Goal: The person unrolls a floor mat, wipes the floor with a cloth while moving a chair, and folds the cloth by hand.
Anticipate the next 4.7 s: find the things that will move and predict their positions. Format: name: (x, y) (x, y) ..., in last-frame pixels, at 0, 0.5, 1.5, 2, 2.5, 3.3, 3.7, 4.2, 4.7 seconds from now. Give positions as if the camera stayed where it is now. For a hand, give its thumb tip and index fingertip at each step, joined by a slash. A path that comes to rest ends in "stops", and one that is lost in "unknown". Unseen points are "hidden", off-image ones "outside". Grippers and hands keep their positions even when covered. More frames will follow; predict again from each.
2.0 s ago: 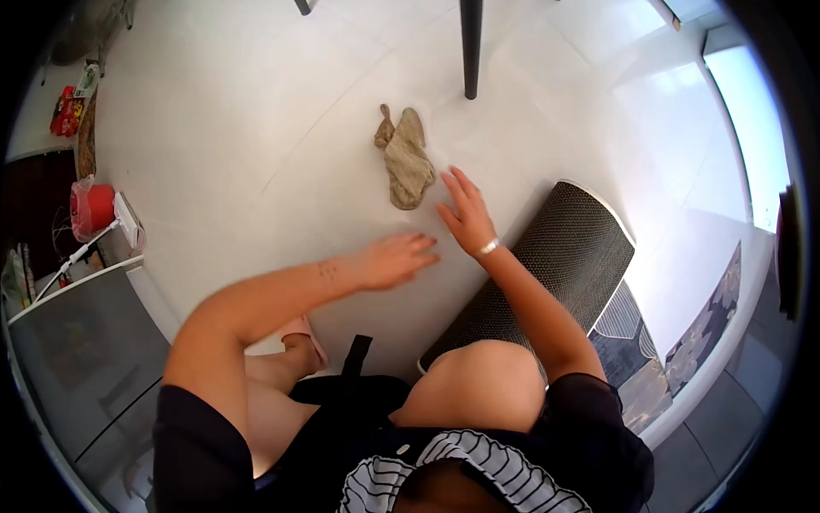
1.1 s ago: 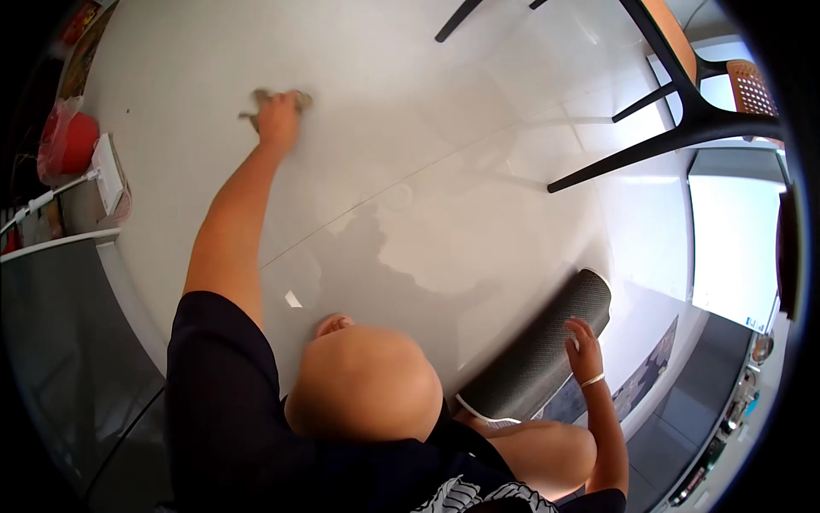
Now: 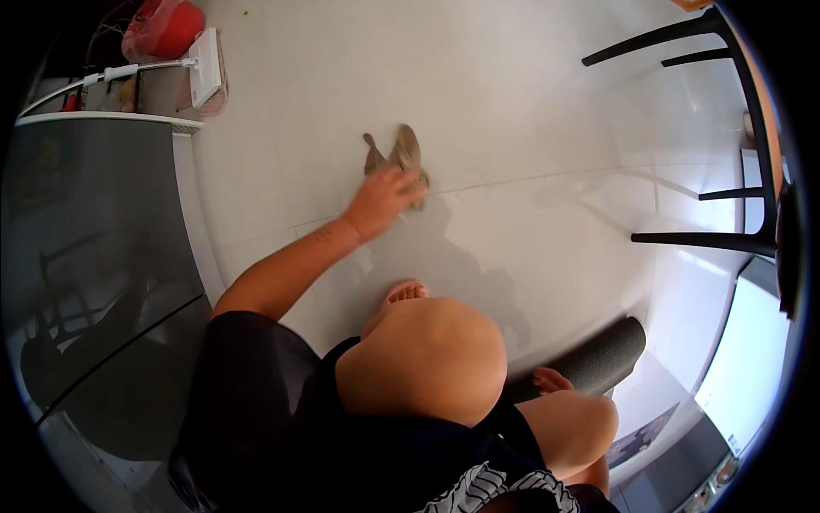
olive-brown cleaning cloth: (401, 162) (376, 86) (491, 124) (492, 124) (550, 233) (550, 382) (558, 424) hidden hidden
long dark floral floor mat: (589, 362) (589, 362) (574, 433) (567, 458) (554, 462) (539, 469) (540, 472) (500, 498) (489, 494)
left hand: (405, 196)/(421, 186) (359, 91)/(382, 76) (482, 141)/(507, 138) (494, 121)/(510, 118) (563, 239)/(564, 235) (566, 390)/(559, 370) (559, 422)/(558, 416) (492, 420)/(493, 415) (543, 389)/(539, 385)
right hand: (541, 377)/(538, 369) (527, 400)/(526, 391) (530, 393)/(554, 397) (522, 465)/(532, 466) (503, 441)/(514, 430) (504, 470)/(504, 465) (464, 485)/(456, 480) (465, 484)/(462, 495) (500, 418)/(509, 433)

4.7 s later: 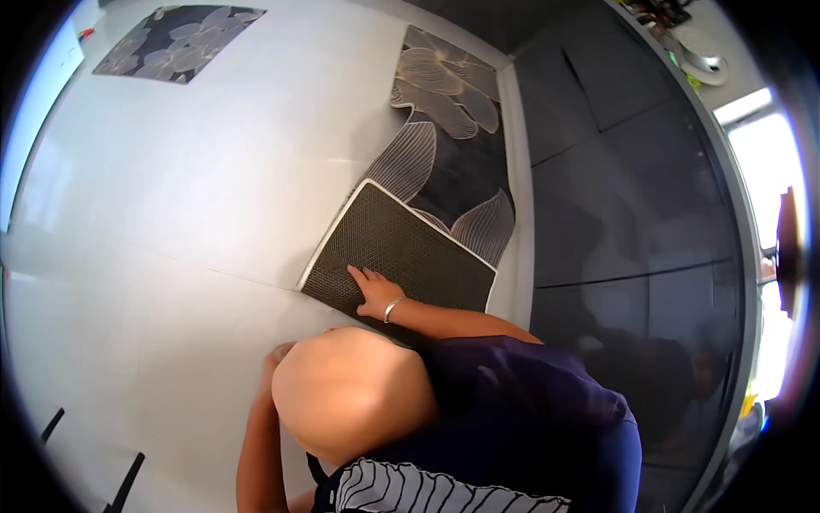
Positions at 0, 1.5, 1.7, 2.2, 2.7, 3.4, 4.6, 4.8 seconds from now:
olive-brown cleaning cloth: hidden (220, 274) (233, 180) (195, 252) (154, 406) outside (106, 410) (76, 335)
long dark floral floor mat: (436, 199) (257, 152) stops
left hand: (299, 351)/(302, 347) (199, 345)/(195, 341) (200, 393)/(201, 391) (223, 474)/(222, 467) (243, 490)/(233, 482) (220, 495)/(204, 492) (112, 498)/(108, 502) unknown
right hand: (364, 306)/(356, 261) (218, 250)/(208, 242) (237, 187)/(227, 169) (219, 273)/(188, 250) (167, 409)/(149, 407) outside (99, 418)/(98, 395) (68, 336)/(75, 327)

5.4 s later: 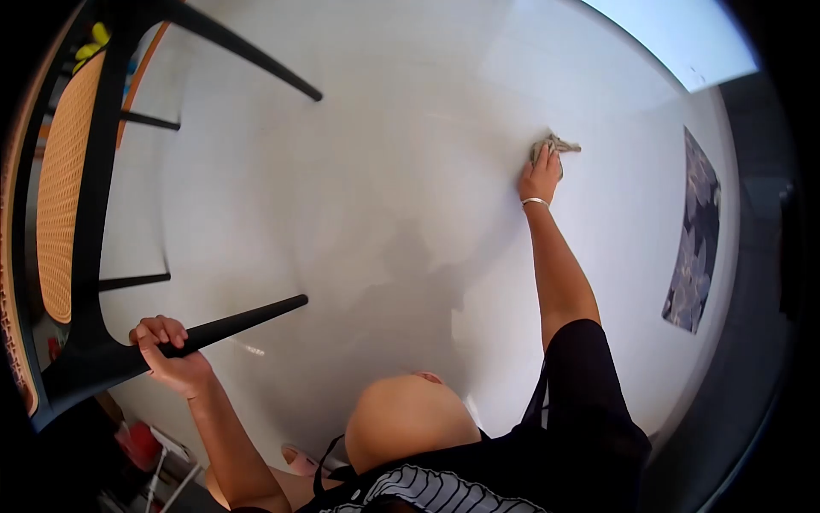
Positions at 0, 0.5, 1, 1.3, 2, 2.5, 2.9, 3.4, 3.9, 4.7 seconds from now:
olive-brown cleaning cloth: (548, 150) (232, 191) (277, 98) (198, 239) (232, 335) (259, 301) (280, 275) (230, 136) (222, 173) (291, 208)
black chair with tan woven seat: (70, 186) (66, 204) (62, 210) (49, 217) (34, 303) (62, 219) (98, 138) outside outside outside
left hand: (140, 323)/(152, 337) (139, 326)/(152, 341) (140, 327)/(152, 341) (138, 326)/(152, 340) (142, 325)/(148, 336) (75, 348)/(83, 337) (74, 279)/(68, 263) (185, 362)/(174, 347) (232, 391)/(229, 380) (245, 399)/(244, 388)
right hand: (529, 159)/(546, 141) (243, 207)/(230, 204) (283, 112)/(274, 94) (214, 237)/(200, 237) (238, 350)/(210, 329) (229, 322)/(243, 304) (248, 251)/(263, 245) (193, 120)/(216, 106) (189, 150)/(210, 138) (289, 205)/(281, 185)

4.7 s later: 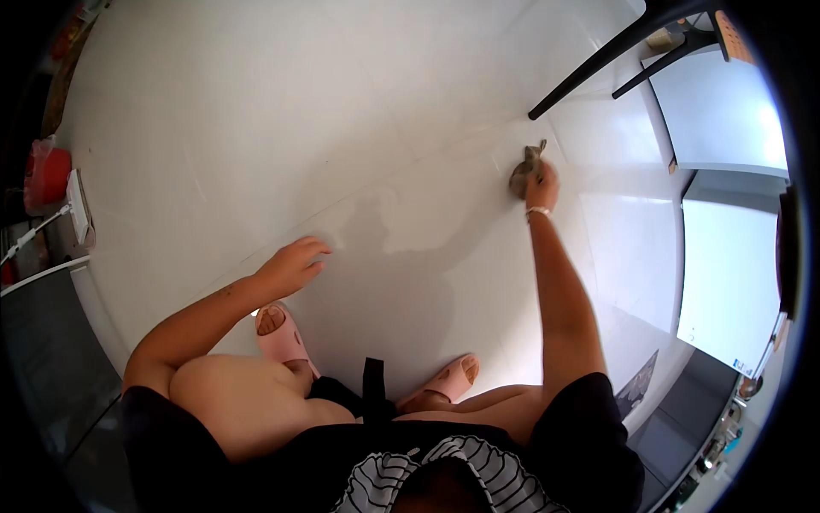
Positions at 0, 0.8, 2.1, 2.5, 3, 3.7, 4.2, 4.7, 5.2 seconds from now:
olive-brown cleaning cloth: (525, 173) (311, 106) (470, 198) (451, 242) (455, 248) (459, 244) (442, 271) (439, 257) (474, 228)
left hand: (320, 261)/(326, 249) (320, 260)/(333, 237) (318, 253)/(337, 230) stops
right hand: (529, 172)/(540, 156) (329, 109)/(336, 83) (467, 215)/(471, 211) (432, 260)/(431, 260) (431, 262)/(435, 265) (437, 257)/(442, 260) (430, 264)/(439, 267) (439, 236)/(445, 241) (446, 239)/(457, 232)

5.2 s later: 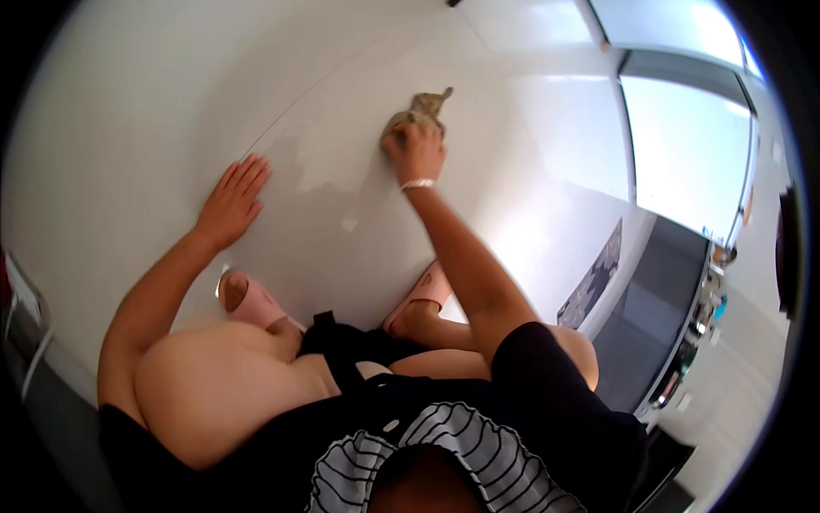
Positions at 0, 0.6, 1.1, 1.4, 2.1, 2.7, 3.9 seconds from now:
olive-brown cleaning cloth: (416, 121) (412, 92) (300, 110) (165, 150) (524, 98) (432, 70) (119, 198)
left hand: (258, 199)/(269, 165) (257, 200)/(269, 167) (278, 235)/(295, 212) (268, 220)/(277, 194) (218, 171)/(226, 134) (86, 286)/(78, 271) (121, 221)/(119, 209)
right hand: (389, 139)/(399, 129) (443, 102)/(443, 87) (301, 140)/(288, 122) (169, 132)/(165, 124) (549, 88)/(542, 84) (430, 58)/(427, 44) (220, 114)/(222, 100)

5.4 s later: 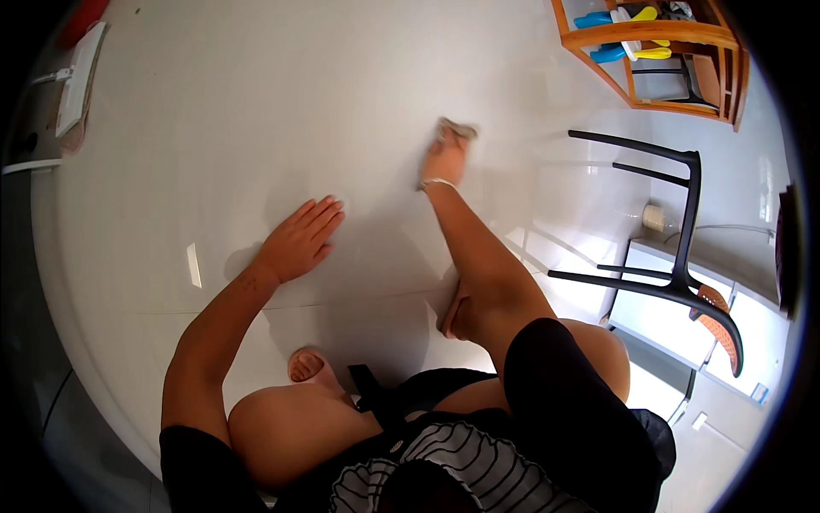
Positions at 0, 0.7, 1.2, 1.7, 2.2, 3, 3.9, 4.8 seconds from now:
olive-brown cleaning cloth: (451, 135) (345, 34) (578, 198) (576, 169) (386, 39) (456, 80) (385, 52) outside
left hand: (331, 242)/(343, 212) (337, 243)/(353, 210) (372, 207)/(376, 187) (431, 194)/(420, 171) (424, 189)/(411, 163) (432, 182)/(414, 164) (387, 93)/(407, 63) outside
right hand: (438, 137)/(447, 122) (369, 13)/(360, 10) (596, 197)/(589, 187) (571, 168)/(576, 163) (385, 48)/(381, 39) (468, 107)/(463, 83) (533, 158)/(536, 141) (488, 24)/(481, 1)

